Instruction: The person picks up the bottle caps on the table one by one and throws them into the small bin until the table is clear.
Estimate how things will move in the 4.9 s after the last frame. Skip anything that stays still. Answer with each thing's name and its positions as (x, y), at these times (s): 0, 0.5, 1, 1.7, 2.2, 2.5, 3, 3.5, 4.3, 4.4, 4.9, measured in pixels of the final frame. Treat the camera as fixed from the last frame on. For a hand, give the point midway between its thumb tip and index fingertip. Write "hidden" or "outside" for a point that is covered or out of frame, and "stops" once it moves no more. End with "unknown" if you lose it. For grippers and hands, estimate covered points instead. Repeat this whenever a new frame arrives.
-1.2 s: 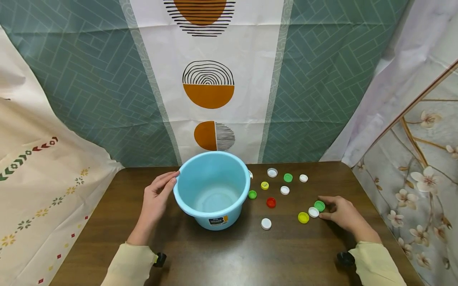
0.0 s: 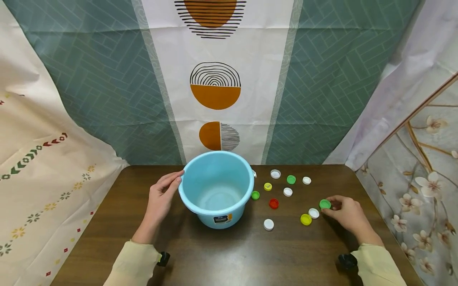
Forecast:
green bottle cap: (325, 204) (323, 196) (310, 182) (274, 161) (240, 160) (224, 163) (215, 165) (212, 177) (236, 200) hidden hidden
right hand: (322, 206) (321, 197) (307, 183) (271, 161) (236, 161) (220, 164) (211, 166) (208, 167) (222, 159) (230, 157) (273, 161)

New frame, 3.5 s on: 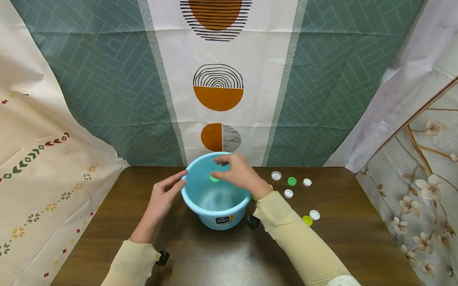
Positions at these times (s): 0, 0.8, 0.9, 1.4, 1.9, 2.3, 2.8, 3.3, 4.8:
green bottle cap: (214, 178) (239, 201) hidden hidden hidden hidden hidden hidden hidden
white bottle cap: (315, 214) (315, 214) (315, 214) (315, 214) (315, 214) (315, 214) (315, 214) (315, 214) (321, 200)
right hand: (210, 168) (225, 159) (233, 158) (275, 162) (311, 181) (324, 197) (320, 212) (313, 215) (317, 202)

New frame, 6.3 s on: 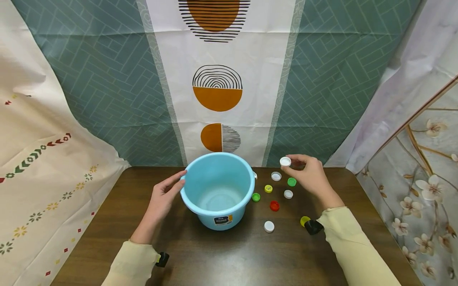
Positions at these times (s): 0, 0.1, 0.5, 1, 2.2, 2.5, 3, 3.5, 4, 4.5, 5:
white bottle cap: (286, 161) (281, 159) (264, 153) (242, 152) (212, 168) (210, 168) (229, 193) stops
right hand: (282, 163) (278, 161) (261, 155) (239, 154) (208, 170) (206, 171) (209, 167) (237, 160) (283, 164) (308, 187) (310, 208)

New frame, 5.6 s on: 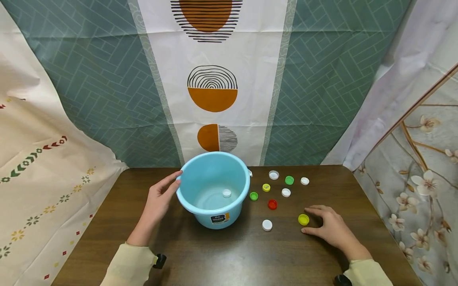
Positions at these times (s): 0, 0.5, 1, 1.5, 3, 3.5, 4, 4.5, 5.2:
yellow bottle cap: (303, 219) (303, 219) (304, 218) (306, 209) (274, 165) (249, 158) (219, 157) (206, 163) (203, 171)
right hand: (302, 220) (301, 221) (301, 220) (303, 211) (270, 168) (245, 159) (215, 159) (203, 166) (199, 173)

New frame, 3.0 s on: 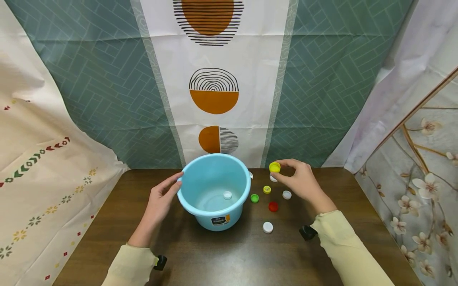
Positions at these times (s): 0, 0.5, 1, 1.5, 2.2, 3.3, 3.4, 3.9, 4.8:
yellow bottle cap: (275, 167) (249, 159) (220, 158) (207, 165) (204, 172) (228, 193) stops
right hand: (271, 170) (246, 161) (216, 160) (204, 167) (200, 174) (223, 160) (232, 157) (287, 152) (307, 171)

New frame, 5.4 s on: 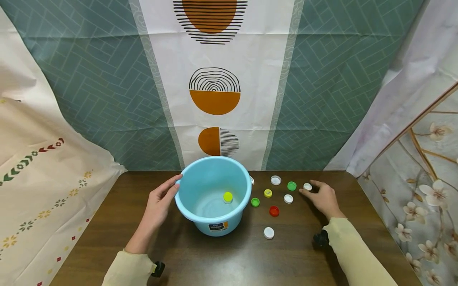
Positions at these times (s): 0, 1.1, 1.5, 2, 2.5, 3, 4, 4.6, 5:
white bottle cap: (308, 187) (308, 191) (310, 192) (312, 189) (307, 182) (299, 173) (261, 158) (227, 167) (214, 174)
right hand: (304, 185) (305, 192) (307, 193) (308, 189) (304, 180) (295, 171) (254, 158) (221, 166) (209, 174)

